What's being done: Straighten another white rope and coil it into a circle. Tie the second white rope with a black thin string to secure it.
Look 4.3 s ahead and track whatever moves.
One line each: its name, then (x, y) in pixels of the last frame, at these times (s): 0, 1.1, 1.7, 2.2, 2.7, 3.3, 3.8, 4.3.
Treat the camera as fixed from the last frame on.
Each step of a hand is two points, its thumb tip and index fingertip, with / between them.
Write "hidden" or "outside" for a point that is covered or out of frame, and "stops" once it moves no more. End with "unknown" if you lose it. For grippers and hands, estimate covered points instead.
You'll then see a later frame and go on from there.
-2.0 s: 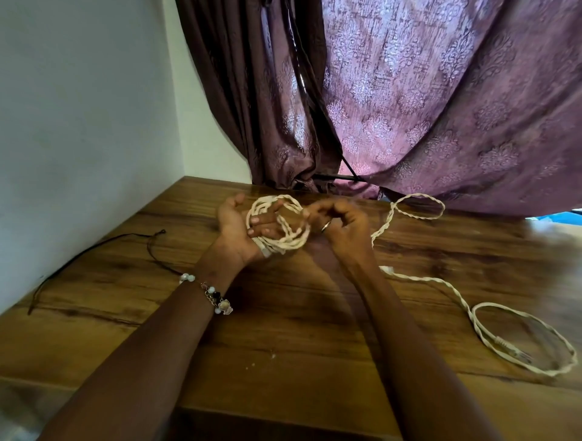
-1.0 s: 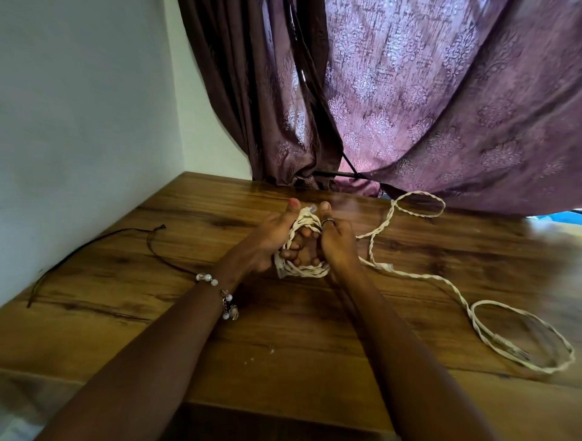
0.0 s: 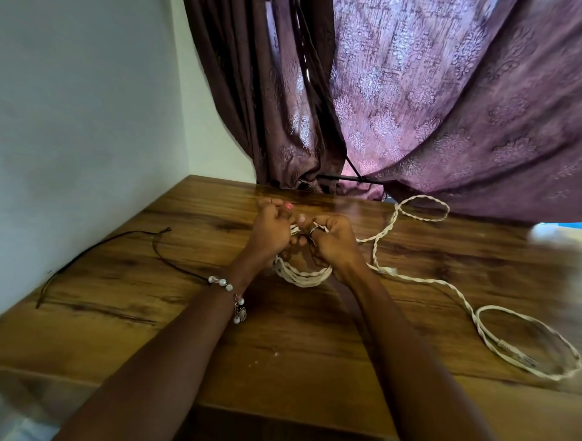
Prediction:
coiled white twisted rope: (303, 257) (307, 269) (328, 258) (326, 250) (329, 251) (327, 251) stops
thin black string: (170, 265) (210, 284) (319, 266) (322, 230) (315, 247) (309, 212) (322, 242) (317, 244)
left hand: (285, 201)/(284, 206) (225, 289)/(228, 280) (317, 264)/(316, 268) (324, 231)/(308, 228) (316, 245)/(326, 239) (297, 184)/(302, 181) (320, 213)/(321, 219) (320, 215)/(318, 225)
right hand: (299, 217)/(300, 237) (316, 231)/(313, 240) (342, 226)/(333, 232) (339, 211)/(331, 230) (339, 219)/(344, 215) (344, 219)/(345, 210) (341, 215)/(339, 211) (344, 214)/(338, 211)

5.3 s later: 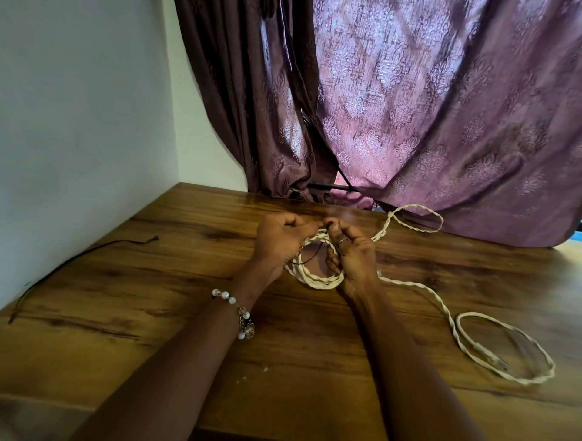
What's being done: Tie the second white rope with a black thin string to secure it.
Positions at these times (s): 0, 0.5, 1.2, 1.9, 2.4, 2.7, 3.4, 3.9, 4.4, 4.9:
coiled white twisted rope: (316, 260) (323, 270) (318, 276) (321, 269) (317, 271) (317, 270) (313, 275) (318, 272) (322, 258) (314, 265)
thin black string: (308, 258) (317, 264) (288, 222) (315, 208) (300, 207) (298, 203) (295, 215) (315, 217) (339, 208) (357, 199)
left hand: (316, 226)/(309, 235) (328, 228)/(323, 199) (258, 197)/(263, 202) (319, 212)/(313, 222) (303, 215)/(307, 229) (305, 211)/(309, 223) (289, 204)/(295, 211) (309, 211)/(317, 214) (322, 229)/(325, 238) (323, 222)/(317, 241)
right hand: (330, 225)/(324, 222) (326, 232)/(320, 234) (313, 238)/(305, 246) (321, 226)/(314, 234) (315, 228)/(308, 237) (311, 238)/(308, 231) (306, 242)/(302, 244) (324, 240)/(317, 242) (330, 227)/(329, 219) (333, 220)/(330, 221)

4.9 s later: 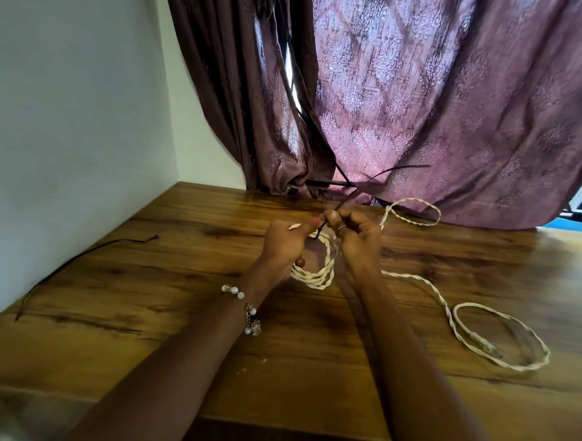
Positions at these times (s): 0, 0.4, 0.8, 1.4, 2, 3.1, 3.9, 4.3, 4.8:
coiled white twisted rope: (312, 259) (320, 268) (324, 276) (315, 262) (295, 252) (323, 247) (322, 247) (313, 256) (301, 266)
thin black string: (353, 194) (367, 200) (363, 204) (335, 180) (303, 241) (298, 270) (309, 258) (338, 234) (335, 235)
left hand: (319, 217)/(315, 236) (333, 228)/(334, 233) (340, 241)/(342, 246) (307, 231)/(311, 232) (298, 224)/(299, 233) (326, 217)/(327, 212) (324, 213)/(325, 208) (320, 222)/(324, 221) (316, 248)/(320, 232)
right hand: (330, 215)/(326, 216) (349, 212)/(347, 209) (347, 212)/(344, 213) (319, 212)/(315, 210) (300, 251)/(288, 237) (322, 237)/(308, 229) (315, 241)/(310, 232) (330, 239)/(326, 226) (325, 230)/(326, 226)

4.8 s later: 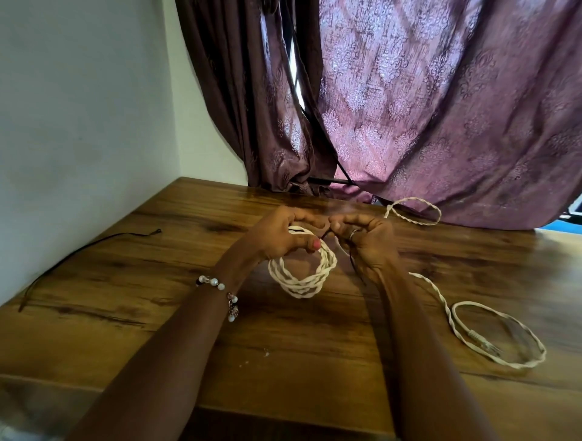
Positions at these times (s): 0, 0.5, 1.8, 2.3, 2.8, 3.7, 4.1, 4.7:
coiled white twisted rope: (303, 263) (295, 252) (315, 244) (324, 251) (326, 257) (305, 260) (308, 251) (309, 248)
thin black string: (337, 233) (326, 222) (302, 246) (313, 243) (327, 241) (328, 233) (323, 227) (319, 227)
left hand: (319, 245)/(322, 229) (307, 228)/(309, 217) (317, 225)/(322, 212) (319, 218)/(330, 210) (332, 229)/(336, 217) (319, 238)/(318, 224) (318, 231)/(319, 221) (312, 226)/(314, 217)
right hand: (327, 228)/(329, 224) (314, 225)/(317, 208) (341, 225)/(326, 223) unknown

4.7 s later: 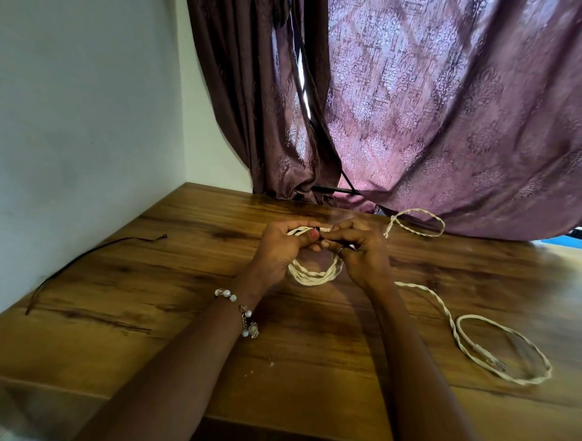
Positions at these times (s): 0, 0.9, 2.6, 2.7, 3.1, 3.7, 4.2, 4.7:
coiled white twisted rope: (315, 257) (317, 254) (319, 271) (318, 268) (318, 269) (309, 262) stops
thin black string: (325, 236) (321, 248) (342, 238) (339, 236) (334, 242) (326, 237) (323, 240) (326, 246)
left hand: (318, 235)/(321, 226) (326, 235)/(323, 224) (331, 255)/(338, 241) (329, 252)/(332, 240) (330, 256)/(330, 241) (324, 250)/(322, 235) (323, 251)/(320, 235) (325, 259)/(325, 242)
right hand: (323, 243)/(322, 230) (352, 231)/(343, 235) (347, 239)/(350, 240) (342, 237)/(340, 234) (338, 239)/(336, 232) (340, 238)/(337, 229) (343, 245)/(331, 235) (336, 253)/(332, 244)

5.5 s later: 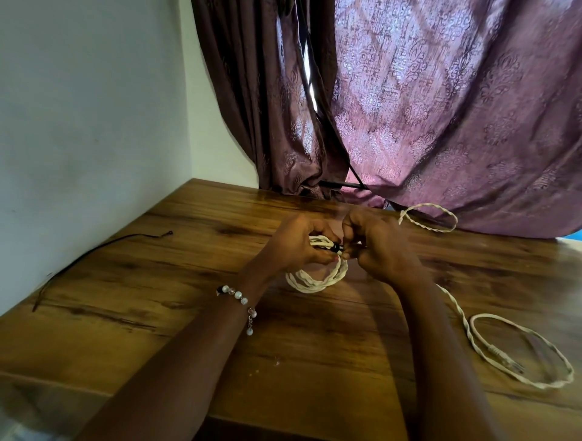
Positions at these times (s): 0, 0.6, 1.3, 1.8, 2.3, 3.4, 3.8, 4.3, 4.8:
right hand: (356, 248)/(350, 239) (347, 252)/(344, 239) (347, 247)/(341, 243) (350, 254)/(344, 214) (346, 250)/(345, 214) (340, 240)/(348, 224) (345, 242)/(344, 232) (341, 241)/(342, 235) (339, 244)/(341, 236)

